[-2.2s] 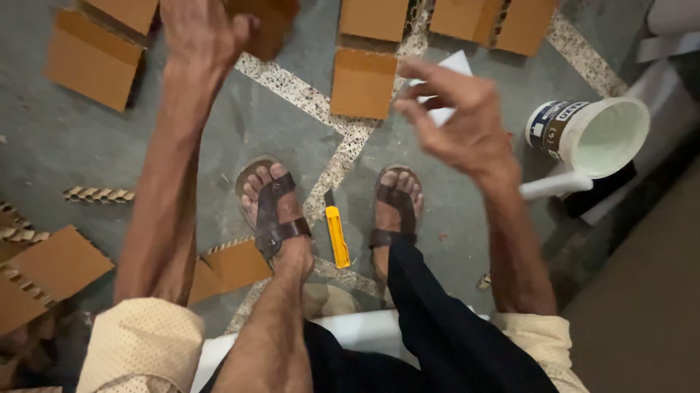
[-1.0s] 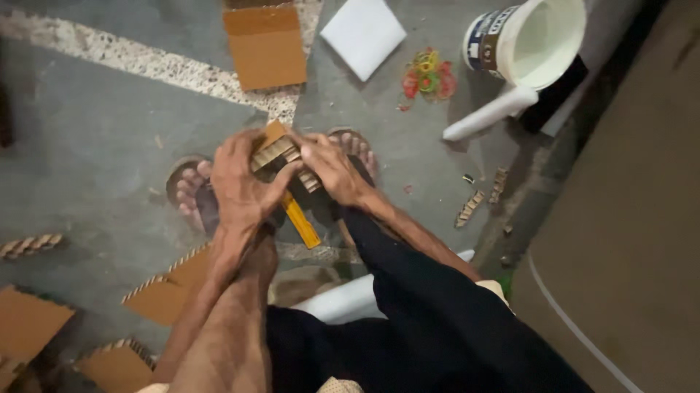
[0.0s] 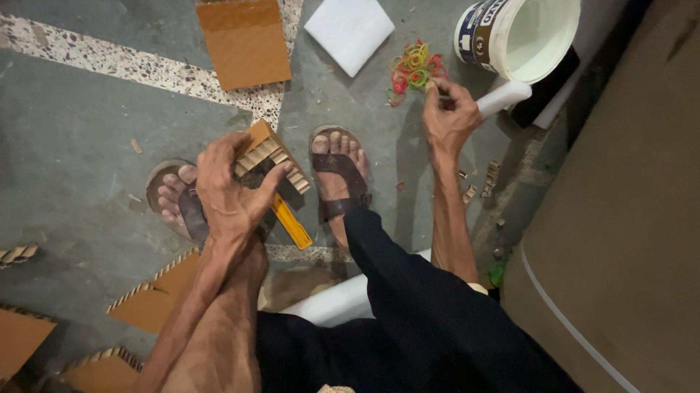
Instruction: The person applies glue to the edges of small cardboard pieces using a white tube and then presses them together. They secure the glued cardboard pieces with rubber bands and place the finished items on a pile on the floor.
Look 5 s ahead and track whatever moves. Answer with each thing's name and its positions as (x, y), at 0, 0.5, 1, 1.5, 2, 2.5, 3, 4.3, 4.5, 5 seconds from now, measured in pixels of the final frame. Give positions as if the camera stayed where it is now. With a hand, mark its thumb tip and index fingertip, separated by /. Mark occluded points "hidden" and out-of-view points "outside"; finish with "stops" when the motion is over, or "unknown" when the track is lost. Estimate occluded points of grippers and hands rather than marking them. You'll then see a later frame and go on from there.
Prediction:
folded honeycomb cardboard piece: (269, 154) (268, 155) (269, 153) (262, 150) (253, 153) (253, 153) (255, 155) (246, 138) (269, 159) hidden
green rubber band: hidden hidden hidden (388, 118) (290, 185) (257, 169) (262, 171) (269, 153) (280, 152) hidden
left hand: (285, 170)/(245, 137) (286, 169)/(243, 133) (286, 169)/(243, 133) (285, 169)/(237, 129) (275, 197)/(261, 169) (211, 212)/(210, 136) (221, 160)/(210, 145) (256, 181)/(180, 126) (91, 160)/outside outside
right hand: (431, 87)/(436, 80) (418, 95)/(426, 84) (422, 79)/(430, 70) (399, 120)/(395, 119) (300, 178)/(290, 165) (318, 195)/(297, 134) (294, 197)/(292, 146) (295, 142)/(314, 132) (308, 138)/(311, 117) (305, 27)/outside

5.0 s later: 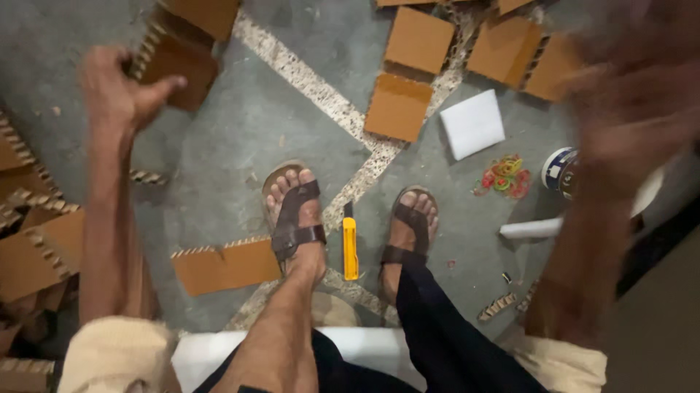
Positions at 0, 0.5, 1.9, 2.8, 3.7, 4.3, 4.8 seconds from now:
folded honeycomb cardboard piece: (184, 49) (352, 165) (393, 180) (389, 181) (396, 178) (385, 173) (387, 157)
yellow rubber band: hidden hidden hidden (505, 185) (391, 206) (374, 207) (388, 177)
left hand: (179, 82)/(136, 62) (309, 181)/(326, 146) (395, 189)/(377, 161) (395, 192)/(378, 163) (354, 187)/(383, 166) (348, 189)/(365, 160) (359, 168)/(349, 168)
right hand: (509, 114)/(535, 65) (375, 196)/(378, 168) (505, 178)/(515, 173) (508, 185)/(508, 182) (433, 214)/(425, 197) (397, 214)/(405, 169) (405, 202)/(416, 179)

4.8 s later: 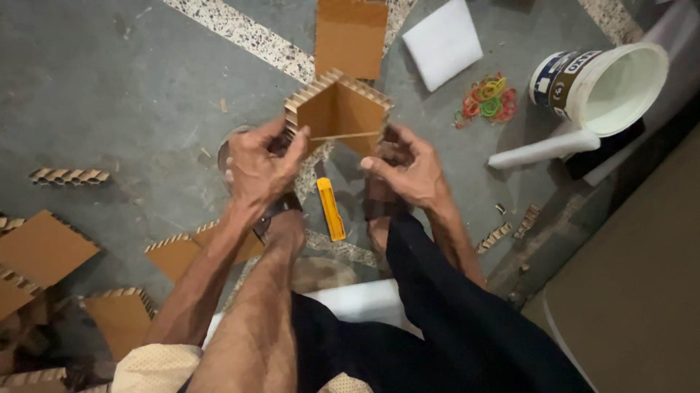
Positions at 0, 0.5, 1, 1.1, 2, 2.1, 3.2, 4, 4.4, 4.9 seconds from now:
folded honeycomb cardboard piece: (337, 112) (339, 120) (392, 99) (405, 107) (338, 78) (343, 92) (361, 88) (355, 90) (350, 96) (350, 96)
folded honeycomb cardboard piece: (351, 35) (351, 35) (351, 35) (351, 35) (339, 78) (344, 92) (364, 88) (355, 89) (350, 96) (350, 96)
yellow rubber band: (343, 135) (342, 127) (397, 87) (401, 94) hidden hidden hidden hidden hidden hidden
green rubber band: hidden hidden hidden hidden hidden hidden hidden (444, 116) (371, 146) (348, 115)
left hand: (305, 132)/(296, 133) (320, 141)/(308, 127) (332, 77)/(282, 46) (341, 69)/(290, 46) (288, 99)/(297, 74) (298, 104)/(309, 82) (366, 104)/(336, 56) (365, 106)/(325, 51) (366, 152)/(360, 110) (287, 124)/(322, 66)
right hand: (369, 160)/(379, 131) (359, 139)/(357, 140) (422, 115)/(420, 107) (456, 97)/(459, 106) (385, 103)/(384, 84) (359, 131)/(365, 109) (480, 104)/(491, 91) (457, 122)/(458, 121) (381, 150)/(383, 144) (384, 160)/(399, 81)

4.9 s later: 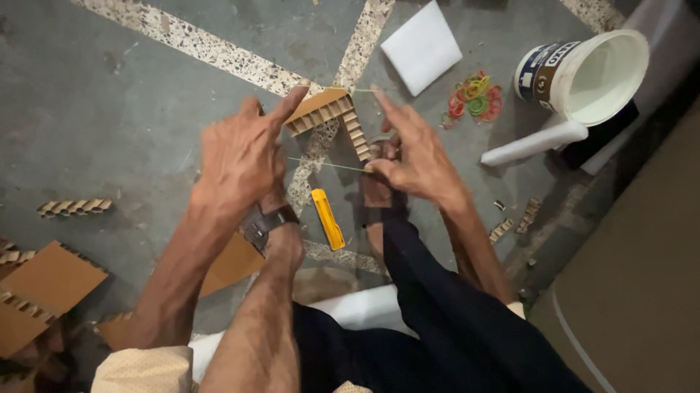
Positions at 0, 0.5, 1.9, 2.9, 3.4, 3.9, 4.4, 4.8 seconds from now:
folded honeycomb cardboard piece: (330, 114) (328, 116) (331, 119) (346, 128) hidden hidden hidden hidden
folded honeycomb cardboard piece: (330, 114) (328, 116) (331, 119) (346, 128) hidden hidden hidden hidden
green rubber band: (331, 129) (325, 162) (335, 120) (354, 123) hidden hidden hidden hidden
left hand: (273, 143)/(301, 85) (271, 135)/(295, 98) (310, 136)/(294, 117) outside unknown
right hand: (372, 170)/(378, 93) (351, 153)/(351, 92) (353, 137)/(350, 139) (389, 87)/(398, 102) (357, 80)/(348, 51) (344, 99)/(335, 63) (352, 95)/(358, 85) (331, 129)/(337, 94)

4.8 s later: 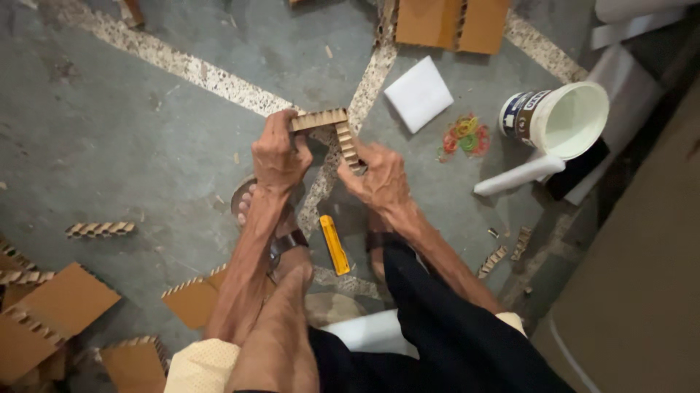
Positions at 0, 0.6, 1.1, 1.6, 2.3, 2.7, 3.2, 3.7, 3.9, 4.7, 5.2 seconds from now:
folded honeycomb cardboard piece: (332, 126) (345, 125) (344, 124) (353, 122) (351, 120) (350, 121) (348, 122) (358, 115) stops
thin rubber band: hidden hidden hidden hidden hidden hidden (451, 144) (419, 155) (377, 176) hidden hidden
left hand: (297, 133)/(294, 113) (307, 130)/(306, 111) (318, 125)/(307, 106) (346, 128)/(312, 104) (347, 128)/(309, 105) (346, 129)/(307, 103) (345, 130)/(306, 103) (369, 158)/(328, 101) (378, 187)/(368, 140) (262, 134)/(252, 92) (306, 165)/(300, 140)
right hand: (344, 162)/(350, 133) (355, 153)/(360, 131) (351, 154)/(362, 125) (370, 130)/(356, 118) (459, 139)/(462, 135) (453, 139)/(458, 136) (456, 144)/(457, 140) (424, 160)/(424, 157) (388, 181)/(388, 174) (436, 162)/(444, 146) (449, 134)/(453, 136)

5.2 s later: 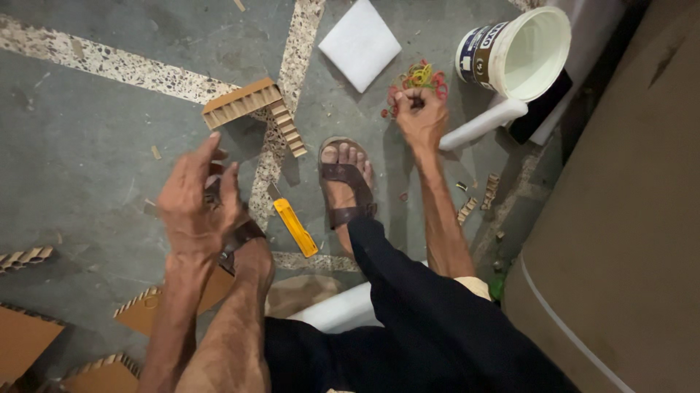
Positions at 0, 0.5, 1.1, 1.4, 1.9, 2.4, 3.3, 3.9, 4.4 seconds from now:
folded honeycomb cardboard piece: (256, 107) (256, 107) (256, 107) (256, 107) (258, 119) (275, 140) (289, 114) hidden hidden
red rubber band: hidden (365, 130) (280, 169) (253, 120) (294, 147) (289, 142) (301, 108) hidden hidden
left hand: (233, 163)/(217, 137) (305, 180)/(294, 140) (209, 156)/(228, 113) (204, 144)/(212, 81) (246, 130)/(239, 120) (267, 140)/(246, 116) (267, 141)/(207, 85) unknown
right hand: (400, 92)/(406, 94) (374, 130)/(374, 130) (338, 169)/(327, 144) (316, 158)/(295, 88) (301, 162)/(306, 117) (311, 132)/(310, 141) (335, 109)/(338, 107) (361, 65)/(349, 30) (303, 135)/(295, 114)

